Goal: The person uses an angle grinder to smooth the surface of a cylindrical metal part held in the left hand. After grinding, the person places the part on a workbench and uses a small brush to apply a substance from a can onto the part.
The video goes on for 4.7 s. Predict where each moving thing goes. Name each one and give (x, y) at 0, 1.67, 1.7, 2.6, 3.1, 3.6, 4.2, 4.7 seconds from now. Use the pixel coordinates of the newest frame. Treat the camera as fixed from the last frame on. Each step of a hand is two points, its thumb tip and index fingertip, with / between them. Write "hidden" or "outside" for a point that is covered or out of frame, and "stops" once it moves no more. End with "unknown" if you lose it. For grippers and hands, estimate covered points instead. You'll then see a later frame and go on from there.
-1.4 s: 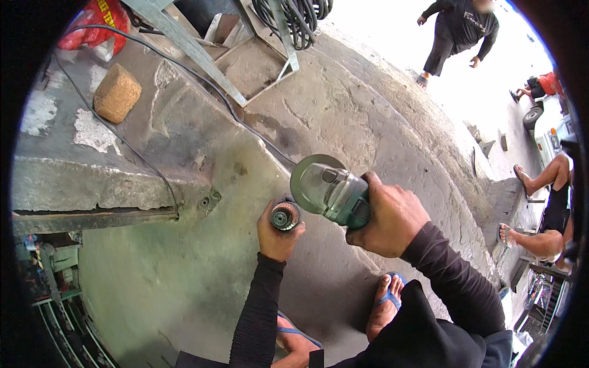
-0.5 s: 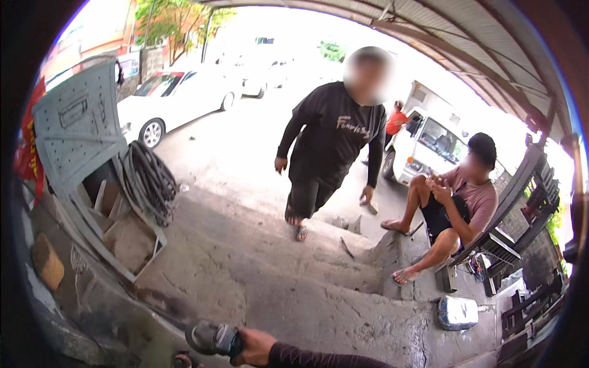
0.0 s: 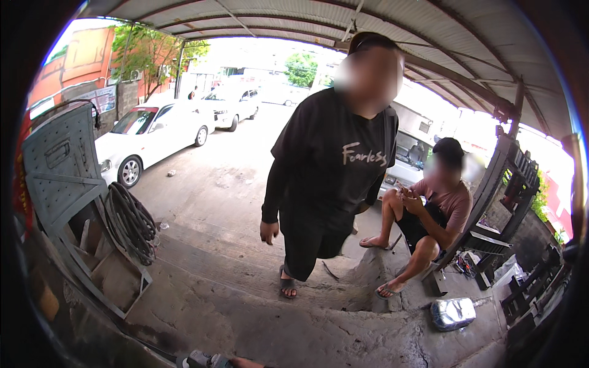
green and silver angle grinder: (207, 362) (215, 367) (215, 366) (198, 366) stops
right hand: outside outside outside outside/(221, 360) stops

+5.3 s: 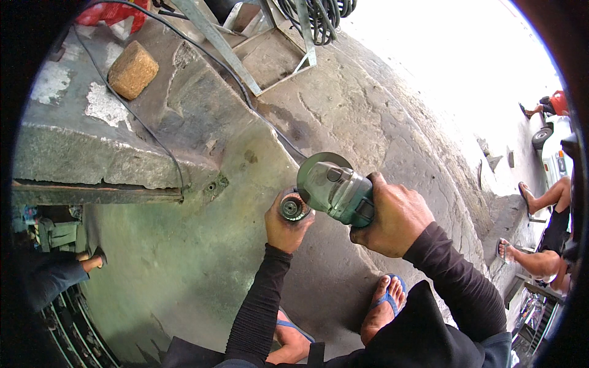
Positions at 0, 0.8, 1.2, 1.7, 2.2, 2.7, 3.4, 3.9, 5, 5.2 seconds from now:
green and silver angle grinder: (338, 190) (338, 190) (338, 189) (338, 187) (335, 190) (335, 188) (334, 188) (337, 187) (355, 184) (382, 181)
right hand: (362, 231)/(376, 193) (361, 228)/(379, 195) (361, 228)/(379, 194) (360, 229)/(376, 192) (358, 231)/(375, 195) (357, 231)/(375, 195) (358, 229)/(374, 196) (359, 229)/(376, 195) (372, 226)/(389, 193) (387, 225)/(394, 185)

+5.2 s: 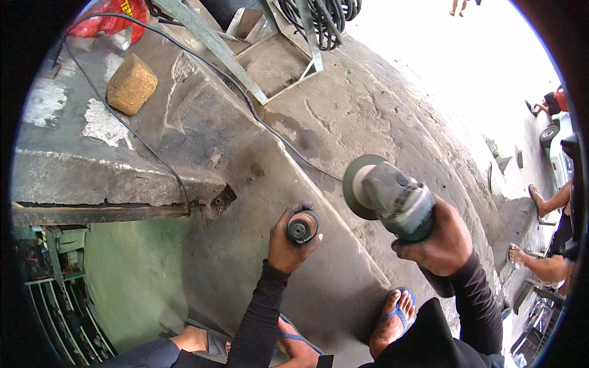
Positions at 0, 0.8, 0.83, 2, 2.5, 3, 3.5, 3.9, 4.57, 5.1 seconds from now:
green and silver angle grinder: (393, 200) (390, 202) (387, 201) (348, 210) (350, 205) (347, 208) (347, 210) (350, 207) (369, 202) (381, 208)
right hand: (398, 245)/(405, 203) (393, 248)/(395, 211) (392, 246)/(395, 208) (379, 251)/(380, 202) (379, 250)/(384, 199) (376, 253)/(381, 201) (377, 253)/(381, 204) (379, 253)/(384, 201) (392, 250)/(398, 203) (395, 254)/(408, 214)

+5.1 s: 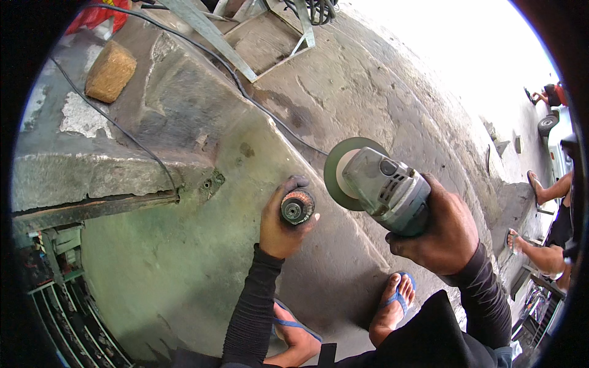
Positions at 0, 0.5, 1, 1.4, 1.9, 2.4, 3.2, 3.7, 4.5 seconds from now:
green and silver angle grinder: (382, 189) (358, 187) (343, 186) (341, 184) (342, 187) (348, 184) (348, 192) stops
right hand: (397, 239)/(412, 196) (382, 236)/(393, 191) (376, 236)/(386, 190) (376, 233)/(387, 189) (375, 234)/(387, 188) (379, 233)/(392, 188) (377, 241)/(389, 193) stops

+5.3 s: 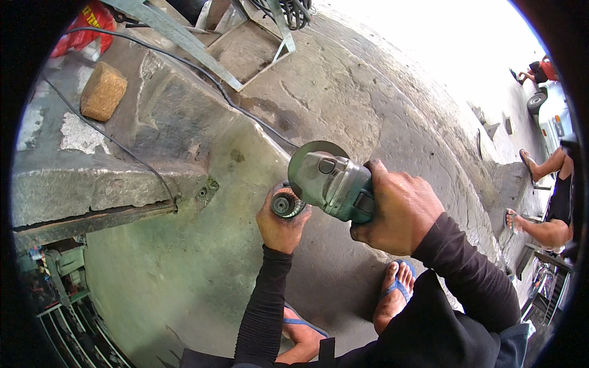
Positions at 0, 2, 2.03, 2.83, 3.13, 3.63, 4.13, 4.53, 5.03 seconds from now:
green and silver angle grinder: (333, 183) (328, 178) (327, 179) (323, 175) (336, 171) (335, 179) (332, 181) (335, 179) (331, 180)
right hand: (365, 228)/(376, 183) (360, 221)/(373, 180) (359, 221)/(372, 181) (356, 217)/(369, 177) (365, 215)/(379, 176) (366, 223)/(377, 184) stops

